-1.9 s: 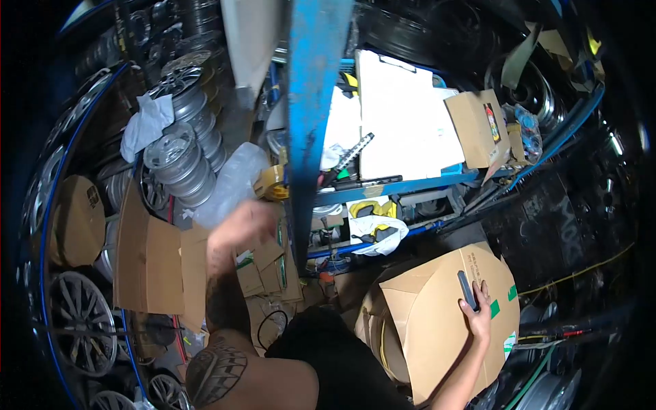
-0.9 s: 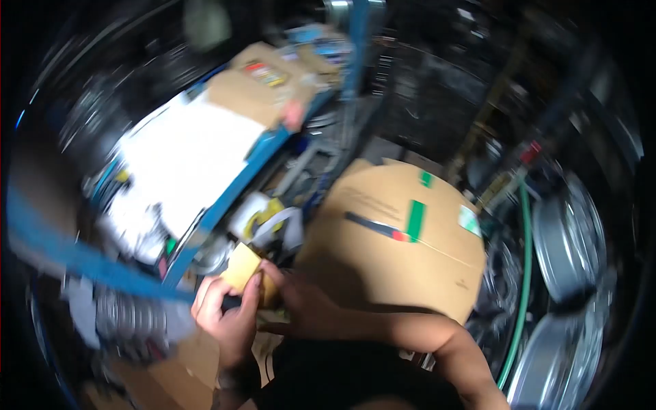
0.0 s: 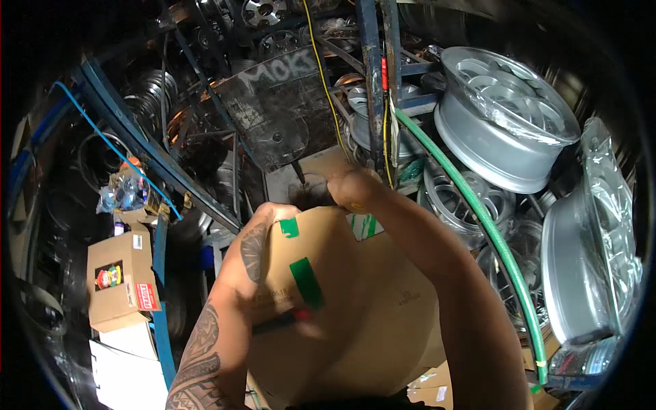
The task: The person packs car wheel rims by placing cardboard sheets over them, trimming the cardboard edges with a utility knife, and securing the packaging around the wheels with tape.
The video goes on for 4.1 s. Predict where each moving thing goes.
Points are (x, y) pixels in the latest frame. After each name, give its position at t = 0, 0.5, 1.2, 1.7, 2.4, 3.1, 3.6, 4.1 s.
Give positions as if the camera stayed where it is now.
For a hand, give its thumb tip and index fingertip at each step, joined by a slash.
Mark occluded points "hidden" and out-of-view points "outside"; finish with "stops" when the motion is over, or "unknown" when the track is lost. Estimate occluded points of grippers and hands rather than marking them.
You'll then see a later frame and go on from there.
roll of tan packing tape: (354, 193) (370, 196) (447, 278) (454, 265) (454, 366) (397, 401) outside outside
left hand: (309, 196)/(310, 206) (343, 219)/(336, 211) (392, 244)/(386, 225) (423, 281)/(425, 237) (429, 278)/(426, 268) (428, 364)/(423, 363) (441, 349)/(432, 345) outside
right hand: (343, 196)/(338, 188) (369, 185)/(353, 186) (448, 272)/(433, 262) (460, 255)/(444, 246) (463, 354)/(452, 339) (406, 402)/(416, 371) outside/(402, 388) outside/(379, 397)

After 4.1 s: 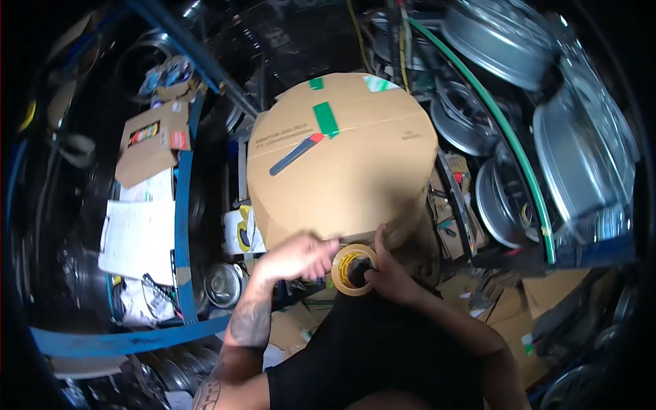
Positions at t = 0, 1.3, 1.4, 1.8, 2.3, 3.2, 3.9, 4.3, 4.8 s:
roll of tan packing tape: (355, 270) (239, 198) (239, 192) (245, 143) (294, 86) (340, 61) (425, 106) (447, 142) (451, 157)
left hand: (338, 243)/(329, 269) (235, 201)/(230, 198) (234, 198)/(231, 194) (257, 169)/(244, 168) (271, 117)/(262, 108) (324, 79)/(317, 78) (396, 183)/(404, 153) (416, 211)/(426, 175) (426, 209)/(430, 177)
right hand: (365, 270)/(383, 225) (261, 168)/(256, 166) (260, 170)/(255, 167) (237, 140)/(227, 147) (290, 84)/(280, 92) (342, 54)/(324, 56) (421, 94)/(414, 92) (452, 130)/(435, 114) (460, 157)/(455, 140)

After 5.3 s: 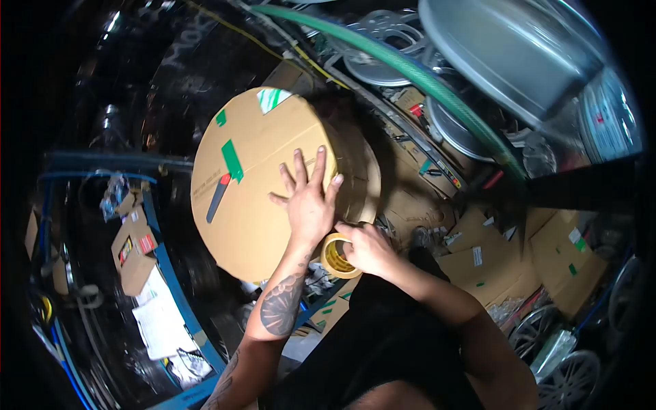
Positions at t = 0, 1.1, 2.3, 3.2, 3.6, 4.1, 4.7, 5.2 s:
grey and red utility knife: (218, 198) (218, 198) (218, 198) (218, 198) (218, 198) (218, 198) (218, 198) (260, 211)
roll of tan packing tape: (342, 255) (244, 305) (228, 117) (380, 121) (357, 209) (360, 275) (325, 236) (294, 288)
left hand: (340, 179)/(321, 152) (237, 311)/(237, 303) (206, 226)/(196, 214) (202, 147)/(207, 155) (196, 169)/(195, 184) (206, 237)/(216, 253) (343, 269)/(319, 251) (318, 296)/(288, 276)
right hand: (349, 243)/(336, 224) (200, 238)/(206, 225) (221, 126)/(217, 130) (368, 118)/(346, 102) (337, 187)/(328, 170) (369, 273)/(356, 244) (320, 236)/(313, 204) (245, 217)/(230, 218)

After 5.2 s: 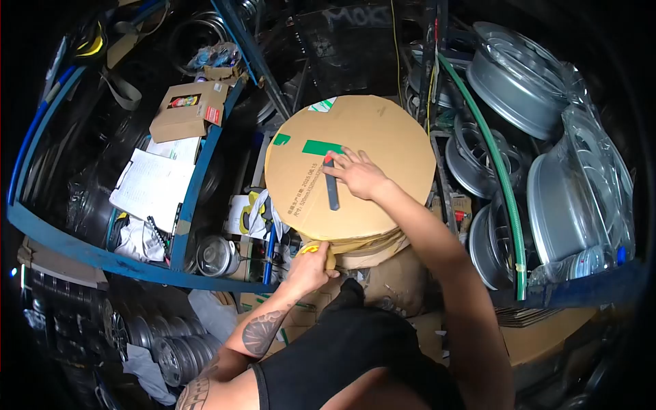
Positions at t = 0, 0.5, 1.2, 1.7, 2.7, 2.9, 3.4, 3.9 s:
grey and red utility knife: (331, 183) (367, 266) (309, 253) (309, 271) (160, 208) (218, 254) (409, 345) hidden
roll of tan packing tape: (319, 256) (305, 252) (247, 324) (169, 295) (177, 296) (177, 296) (177, 296) hidden
left hand: (334, 276)/(326, 245) (321, 268)/(314, 240) (237, 323)/(238, 317) (150, 272)/(158, 273) (158, 270)/(158, 266) (160, 272)/(158, 268) (222, 224)/(224, 226) (300, 163)/(297, 150)
right hand: (342, 178)/(328, 167) (370, 281)/(370, 272) (312, 250)/(307, 240) (319, 276)/(319, 271) (163, 205)/(159, 197) (235, 248)/(227, 237) (402, 356)/(409, 352) (403, 311)/(406, 316)

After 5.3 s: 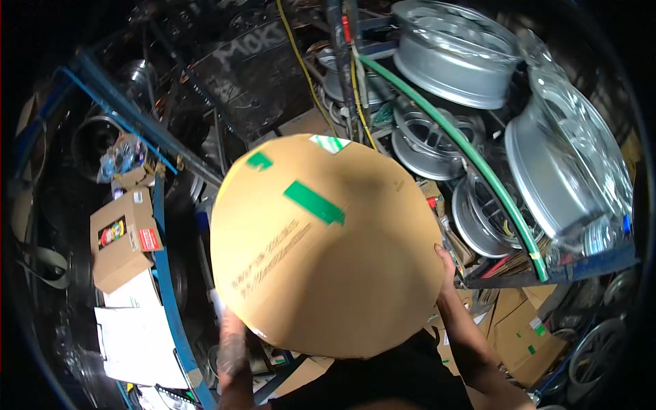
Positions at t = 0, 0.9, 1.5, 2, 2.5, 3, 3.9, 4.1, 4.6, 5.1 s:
grey and red utility knife: hidden (442, 406) (474, 346) (484, 317) hidden hidden hidden hidden hidden hidden
wheel rim wrapped in cardboard: (328, 246) (359, 241) (350, 244) (338, 252) (324, 217) (304, 164) (304, 164) (304, 164) (304, 164) hidden
printed rectangular cardboard sheet: hidden (507, 303) (507, 303) (507, 303) (501, 312) (492, 327) (341, 335) (347, 277) (375, 247) (385, 245)
left hand: (227, 282)/(235, 277) (432, 288)/(428, 259) (432, 293)/(424, 286) (433, 285)/(424, 278) unknown
right hand: (435, 245)/(419, 239) (437, 406)/(437, 402) (450, 351)/(448, 349) (478, 327)/(477, 324) unknown

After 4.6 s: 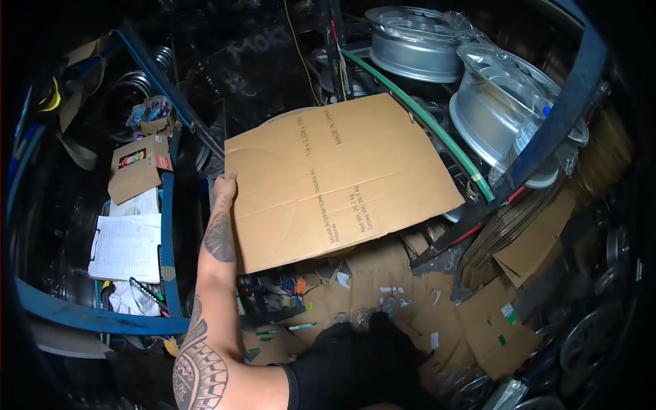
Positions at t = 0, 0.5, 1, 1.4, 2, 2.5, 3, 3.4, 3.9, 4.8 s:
grey and red utility knife: hidden hidden (447, 105) (404, 120) (390, 129) (363, 95) (406, 239) (448, 242) (380, 146) (378, 141)
printed rectangular cardboard sheet: (338, 182) (342, 170) (330, 171) (330, 176) (337, 180) (332, 190) (339, 194) (318, 184) (307, 179) (313, 184)
left hand: (237, 172)/(231, 176) (253, 181)/(231, 185) (255, 175)/(228, 173) (253, 169)/(229, 169) (306, 112)/(290, 105) (348, 98)/(345, 102) (348, 96)/(344, 101) (345, 108)/(340, 98) (240, 180)/(232, 182) (283, 121)/(272, 110)
right hand: (417, 363)/(417, 361) (477, 348)/(476, 343) (412, 108)/(414, 107) (398, 128)/(396, 132) (391, 137)/(395, 122) (366, 96)/(368, 101) (416, 248)/(411, 232) (447, 244)/(452, 249) (378, 154)/(384, 153) (374, 147)/(381, 147)

